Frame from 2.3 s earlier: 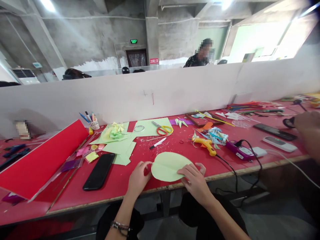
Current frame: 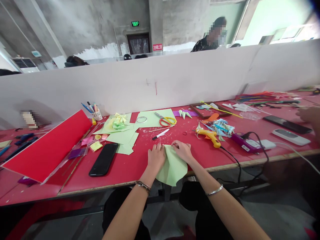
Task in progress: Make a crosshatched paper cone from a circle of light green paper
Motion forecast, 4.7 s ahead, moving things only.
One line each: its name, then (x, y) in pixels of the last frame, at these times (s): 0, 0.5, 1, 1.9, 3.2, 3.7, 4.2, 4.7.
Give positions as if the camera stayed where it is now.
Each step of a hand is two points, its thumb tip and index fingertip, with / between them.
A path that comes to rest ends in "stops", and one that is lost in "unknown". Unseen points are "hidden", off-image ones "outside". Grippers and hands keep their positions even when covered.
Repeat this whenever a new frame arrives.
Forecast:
light green paper piece: (171, 167) (171, 166) (168, 164) (172, 163) (172, 158) (172, 157) (175, 157) (177, 156)
left hand: (163, 152)/(164, 145) (163, 151)/(164, 145) (163, 154)/(164, 146) (165, 159)/(165, 150) (165, 153)/(162, 146) (165, 153)/(160, 145) unknown
right hand: (174, 145)/(172, 147) (175, 146)/(172, 147) (173, 147)/(174, 143) (180, 153)/(180, 147) (180, 152)/(180, 147) (182, 154)/(179, 150) (184, 156)/(183, 149) (186, 157)/(183, 151)

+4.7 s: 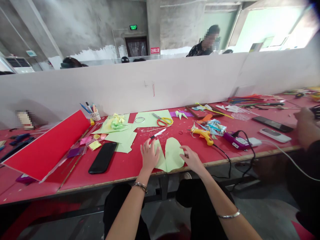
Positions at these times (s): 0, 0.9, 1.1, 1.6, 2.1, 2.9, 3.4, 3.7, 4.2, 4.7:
light green paper piece: (174, 154) (175, 155) (176, 151) (157, 157) (159, 150) (162, 146) (164, 147) (164, 147) (164, 147) (164, 150)
light green paper semicircle: (159, 156) (148, 154) (144, 152) (145, 149) stops
left hand: (158, 149)/(155, 141) (156, 163)/(158, 154) (153, 162)/(155, 153) (151, 140)/(152, 145) (155, 143)/(155, 147) (158, 146)/(158, 151) (156, 147)/(156, 150) (156, 148)/(156, 151) (156, 148)/(155, 154) (155, 151)/(153, 157)
right hand: (181, 154)/(179, 149) (184, 157)/(182, 155) (184, 155)/(181, 155) (173, 158)/(164, 153) (167, 146)/(168, 151) (168, 143)/(168, 140) (167, 145)/(166, 143) (167, 145)/(166, 143) (167, 145)/(166, 143) (171, 142)/(168, 145)

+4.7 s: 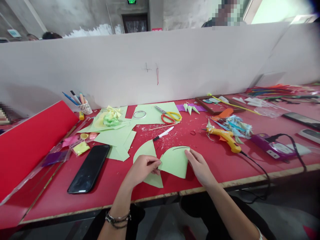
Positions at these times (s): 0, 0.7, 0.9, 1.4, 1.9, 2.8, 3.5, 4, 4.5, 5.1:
light green paper piece: (174, 161) (173, 165) (174, 164) (173, 160) (173, 159) (166, 166) (168, 188) (165, 182) (171, 185) (172, 181)
left hand: (162, 163)/(159, 171) (159, 162)/(157, 169) (159, 162)/(156, 170) (159, 160)/(157, 167) (158, 160)/(156, 168) (160, 165)/(159, 160) (171, 168)/(170, 173) (142, 157)/(143, 161) (169, 170)/(164, 180) (158, 160)/(148, 173)
right hand: (185, 150)/(179, 153) (187, 150)/(188, 160) (190, 149)/(188, 160) (183, 153)/(188, 166) (179, 158)/(185, 173) (173, 173)/(183, 190) (173, 169)/(180, 179) (175, 169)/(180, 179) (176, 168)/(173, 172) (183, 168)/(183, 174)

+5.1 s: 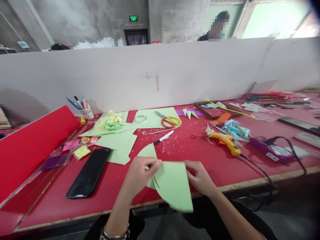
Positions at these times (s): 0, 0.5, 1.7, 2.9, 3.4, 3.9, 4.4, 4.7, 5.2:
light green paper piece: (174, 183) (169, 174) (176, 181) (176, 173) (176, 171) (167, 172) (171, 176) (174, 176) (171, 171)
left hand: (159, 161)/(150, 174) (160, 159)/(160, 166) (165, 173)/(165, 177) (176, 165)/(174, 153) (177, 172)/(172, 151) (166, 160)/(159, 143) (167, 158)/(165, 150) (169, 160)/(170, 150) (163, 162)/(164, 169)
right hand: (185, 171)/(185, 176) (176, 167)/(172, 171) (176, 165)/(185, 174) (175, 180)/(172, 167) (173, 197)/(171, 164) (171, 194)/(167, 162) (171, 195)/(171, 169) (181, 164)/(176, 163) (186, 159)/(181, 157)

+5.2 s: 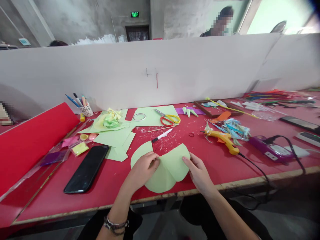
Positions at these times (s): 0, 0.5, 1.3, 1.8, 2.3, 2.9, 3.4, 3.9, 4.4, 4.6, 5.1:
light green paper piece: (167, 169) (164, 172) (162, 175) (161, 174) (161, 172) (163, 165) (175, 155) (176, 153) (179, 148) (180, 145) (173, 145)
light green paper quarter circle: hidden hidden hidden hidden hidden hidden (147, 159) (147, 157) (130, 148) (132, 139) (171, 147)
left hand: (159, 160)/(160, 166) (158, 154)/(153, 164) (157, 153)/(151, 164) (156, 153)/(149, 163) (155, 153)/(149, 163) (146, 152)/(144, 160) (140, 152)/(139, 157) (137, 147)/(135, 148) (118, 143)/(112, 133) (121, 141)/(111, 132) (179, 173)/(178, 149)
right hand: (183, 157)/(178, 155) (180, 160)/(174, 161) (177, 160)/(184, 171) (177, 160)/(184, 170) (179, 159)/(184, 170) (182, 156)/(181, 165) (186, 154)/(185, 161) (188, 153)/(187, 160) (192, 151)/(192, 153) (193, 153)/(190, 150) (186, 155)/(181, 152)

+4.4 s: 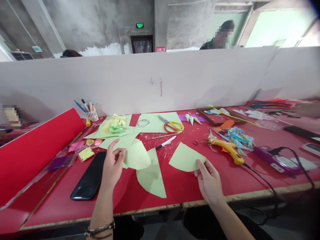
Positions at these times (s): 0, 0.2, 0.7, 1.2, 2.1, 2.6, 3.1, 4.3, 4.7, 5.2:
light green paper semicircle: (151, 176) (151, 176) (151, 176) (151, 172) (162, 170) (183, 176) (180, 185) (189, 191) (185, 180) (176, 172)
light green paper quarter circle: (137, 156) (139, 147) (176, 157) stops
left hand: (126, 150)/(120, 140) (128, 149)/(118, 139) (185, 182)/(183, 158) (158, 185)/(152, 162) (150, 157)/(167, 177) (171, 172)/(170, 165) (169, 170)/(166, 174) (167, 170)/(167, 173) (163, 163)/(162, 161) (168, 177)/(167, 181)
right hand: (197, 161)/(197, 162) (198, 163)/(195, 160) (192, 164)/(186, 161) (194, 163)/(192, 166) (182, 177)/(180, 153) (179, 170)/(176, 162) (184, 168)/(175, 161) (197, 164)/(195, 174) (187, 169)/(194, 185) (183, 165)/(185, 188)

